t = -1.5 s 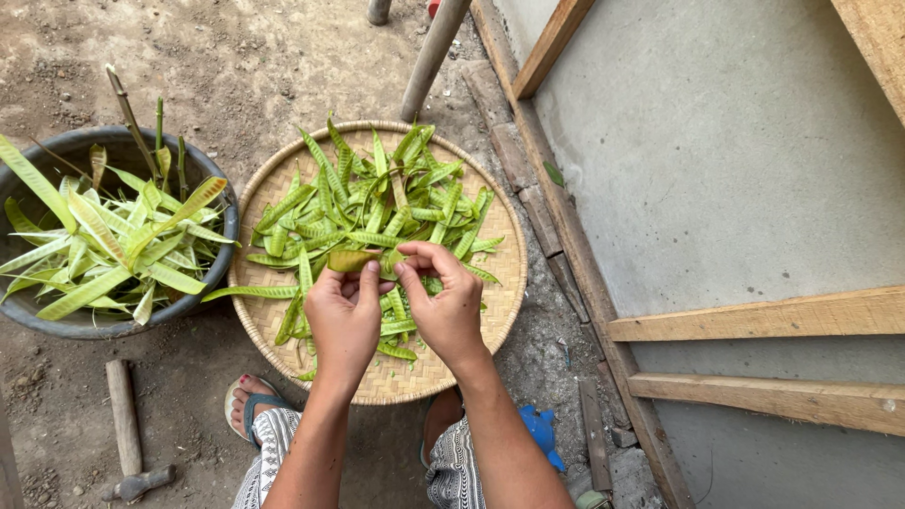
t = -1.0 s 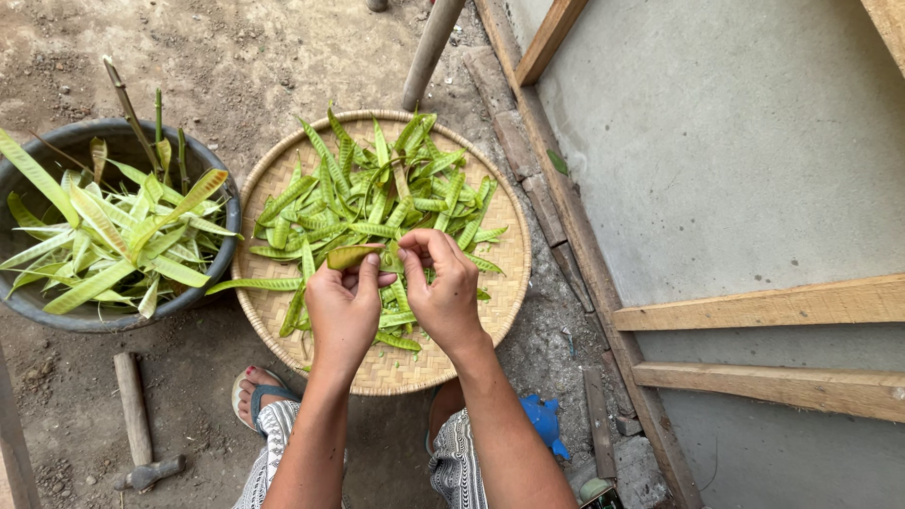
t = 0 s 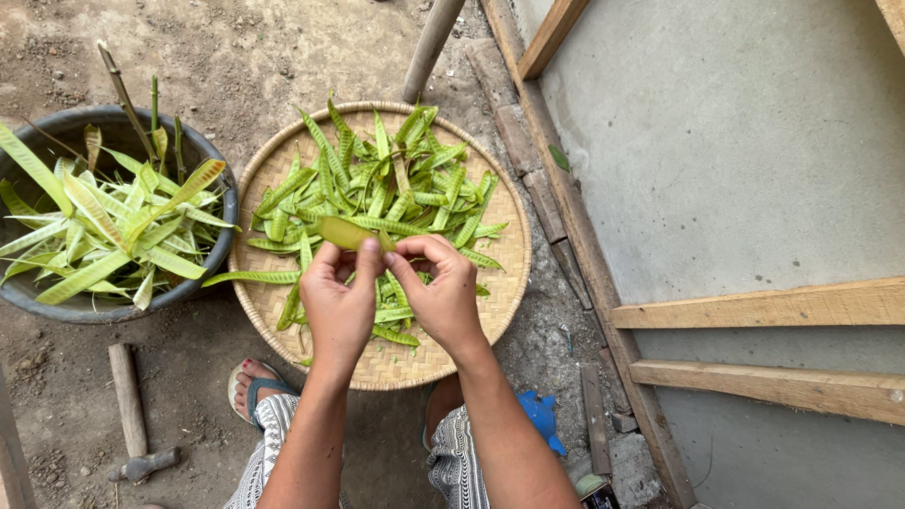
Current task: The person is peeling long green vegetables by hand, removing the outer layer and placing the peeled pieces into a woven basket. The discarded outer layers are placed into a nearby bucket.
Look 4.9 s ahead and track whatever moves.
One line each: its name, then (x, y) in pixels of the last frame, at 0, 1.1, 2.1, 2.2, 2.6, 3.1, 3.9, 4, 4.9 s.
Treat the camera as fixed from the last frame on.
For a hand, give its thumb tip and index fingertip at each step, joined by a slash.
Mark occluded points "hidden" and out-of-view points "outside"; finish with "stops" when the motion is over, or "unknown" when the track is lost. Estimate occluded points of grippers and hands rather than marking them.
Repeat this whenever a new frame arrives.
flat yellow-green bean pod: (356, 235) (360, 245) (340, 246) (345, 248) (333, 246) (382, 229) (425, 231) (424, 235) (343, 229)
left hand: (372, 243)/(373, 242) (325, 244)/(327, 242) (357, 244)/(363, 239) (359, 245)/(364, 244) (346, 240)/(357, 241) (384, 251)/(372, 237) (377, 253)/(377, 245) (380, 254)/(377, 246) (347, 242)/(339, 235)
right hand: (390, 256)/(395, 251) (468, 220)/(469, 226) (383, 251)/(381, 238) (385, 251)/(384, 240) (411, 247)/(401, 229) (403, 252)/(401, 245) (401, 248)/(401, 238) (404, 240)/(406, 234) (391, 253)/(393, 242)

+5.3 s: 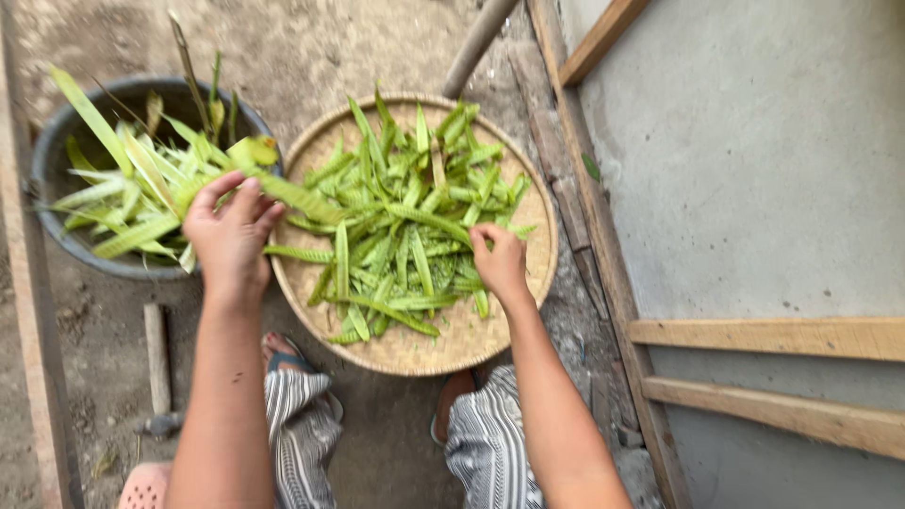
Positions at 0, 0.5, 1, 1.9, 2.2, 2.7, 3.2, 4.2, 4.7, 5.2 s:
flat yellow-green bean pod: (276, 188) (136, 194) stops
long green bean pod: (430, 221) (418, 211) (416, 189) (425, 239) (425, 247) (186, 275) (186, 227) (424, 221) (429, 241) (426, 241)
left hand: (252, 182)/(241, 176) (129, 194)/(126, 206) (374, 277)/(378, 257) (420, 248)/(414, 236) (420, 253)/(415, 243) (214, 203)/(217, 202) (156, 230)/(172, 217) (410, 232)/(409, 218) (418, 247)/(424, 245) (419, 250)/(417, 244)
right hand: (473, 231)/(473, 229) (452, 218)/(459, 231) (441, 222)/(444, 227) (437, 245)/(440, 236) (433, 250)/(439, 244) (363, 370)/(370, 371) (280, 217)/(274, 195) (433, 227)/(434, 213) (439, 243)/(436, 231) (435, 243)/(434, 232)

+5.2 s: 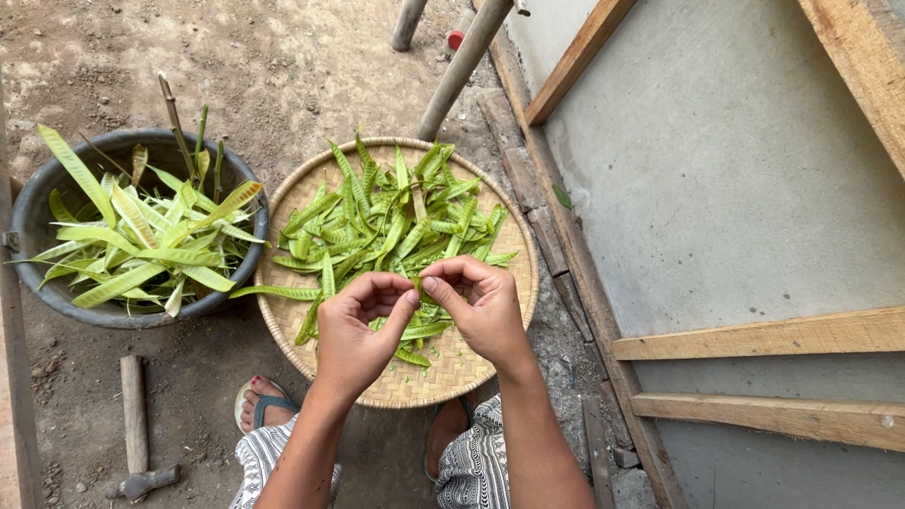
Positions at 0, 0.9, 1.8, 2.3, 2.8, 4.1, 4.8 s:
long green bean pod: (417, 284) (406, 275) (414, 271) (407, 265) (473, 240) (417, 273) (414, 265)
left hand: (412, 293)/(410, 287) (401, 281)/(407, 276) (403, 282)/(406, 268) (396, 274)/(391, 261) (402, 279)/(402, 275) (403, 277)/(403, 263) (407, 276)/(408, 262)

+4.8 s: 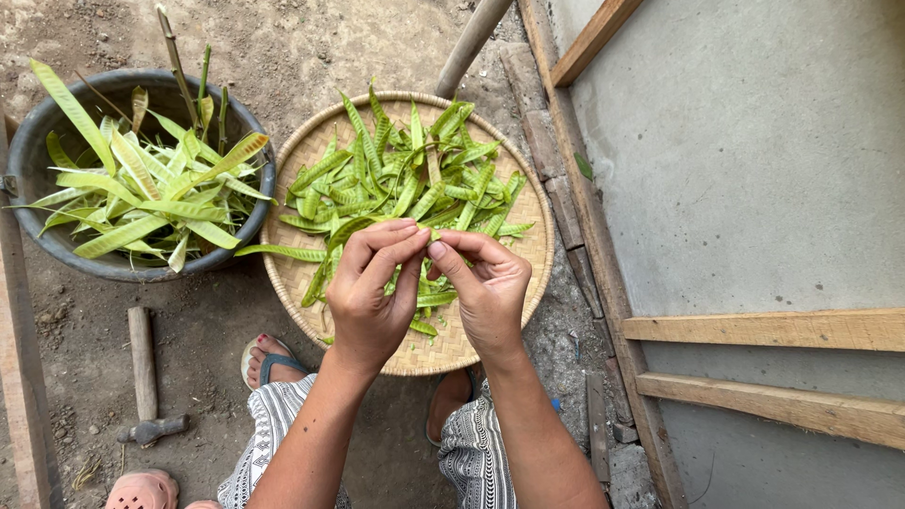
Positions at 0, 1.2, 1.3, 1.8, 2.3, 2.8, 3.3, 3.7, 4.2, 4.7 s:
long green bean pod: (428, 235) (360, 195) (360, 195) (451, 237) (437, 236) (389, 200) (431, 230) (429, 248) stops
left hand: (420, 247)/(424, 232) (426, 258)/(437, 240) (427, 258)/(438, 241) (440, 255)/(443, 235) (428, 246)/(432, 228) (438, 254)/(450, 239) (432, 252)/(431, 240) (421, 259)/(424, 245) (427, 253)/(423, 242) (427, 253)/(428, 250)
right hand: (437, 251)/(438, 238) (446, 252)/(446, 240) (446, 253)/(446, 241) (455, 244)/(457, 239) (441, 249)/(443, 234) (454, 248)/(456, 240) (442, 256)/(447, 252) (432, 260)/(437, 257) (436, 257)/(441, 250) (440, 255)/(441, 251)

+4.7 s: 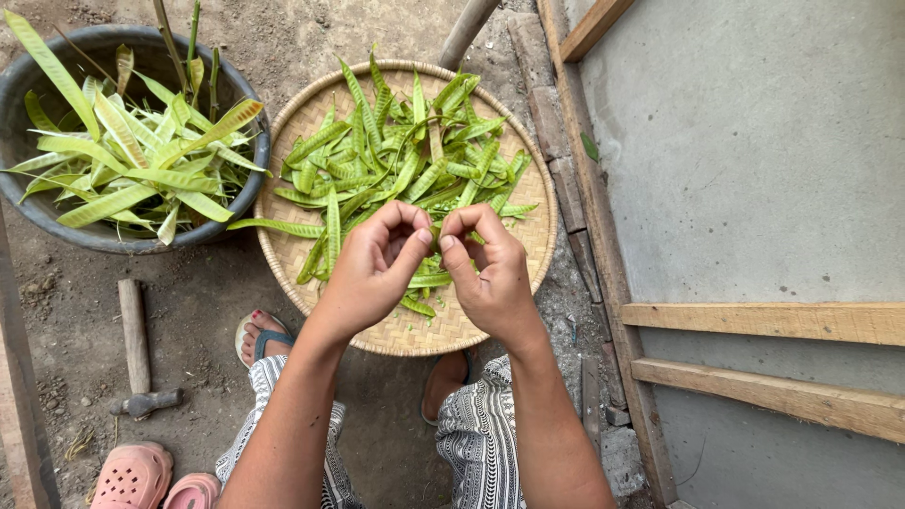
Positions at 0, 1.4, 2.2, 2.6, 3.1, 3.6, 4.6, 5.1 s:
long green bean pod: (434, 230) (439, 217) (440, 215) (435, 217) (429, 198) (428, 204) stops
left hand: (432, 238)/(433, 234) (434, 218)/(423, 199) (427, 224)/(400, 193) (428, 225)/(407, 196) (349, 197)/(337, 177) (360, 197)/(350, 178) (416, 211)/(410, 197) (411, 201)/(411, 186)
right hand: (445, 240)/(447, 236) (449, 218)/(454, 206) (462, 210)/(458, 199) (447, 221)/(450, 207) (514, 203)/(516, 192) (495, 207)/(499, 192) (436, 213)/(430, 196) (424, 225)/(434, 188)

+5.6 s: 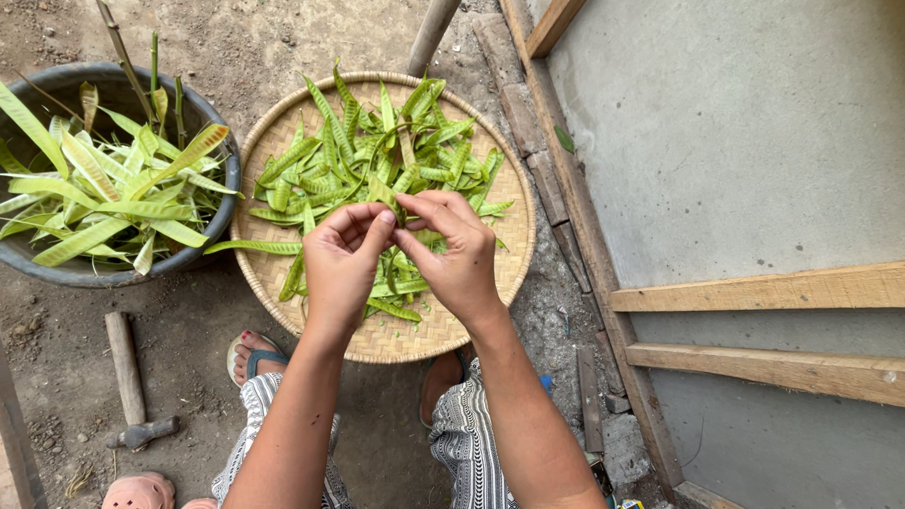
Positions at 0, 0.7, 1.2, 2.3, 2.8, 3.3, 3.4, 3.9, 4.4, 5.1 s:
long green bean pod: (387, 201) (393, 239) (395, 259) (387, 236) (395, 223) (381, 195) (373, 202) (347, 199) (337, 181) (338, 191)
left hand: (385, 216)/(388, 212) (380, 213)/(381, 213) (371, 209)/(368, 211) (355, 210)/(358, 212) (380, 212)/(371, 203) (398, 211)/(405, 216) (383, 206)/(389, 217) (287, 175)/(298, 187) (358, 192)/(360, 203) (360, 199)/(373, 207)
right hand: (398, 231)/(400, 198) (408, 215)/(406, 200) (389, 240)/(390, 217) (418, 213)/(419, 205) (402, 237)/(400, 234) (410, 220)/(411, 217) (413, 222)/(414, 218) (475, 223)/(475, 215) (391, 220)/(388, 198) (434, 197)/(432, 186)

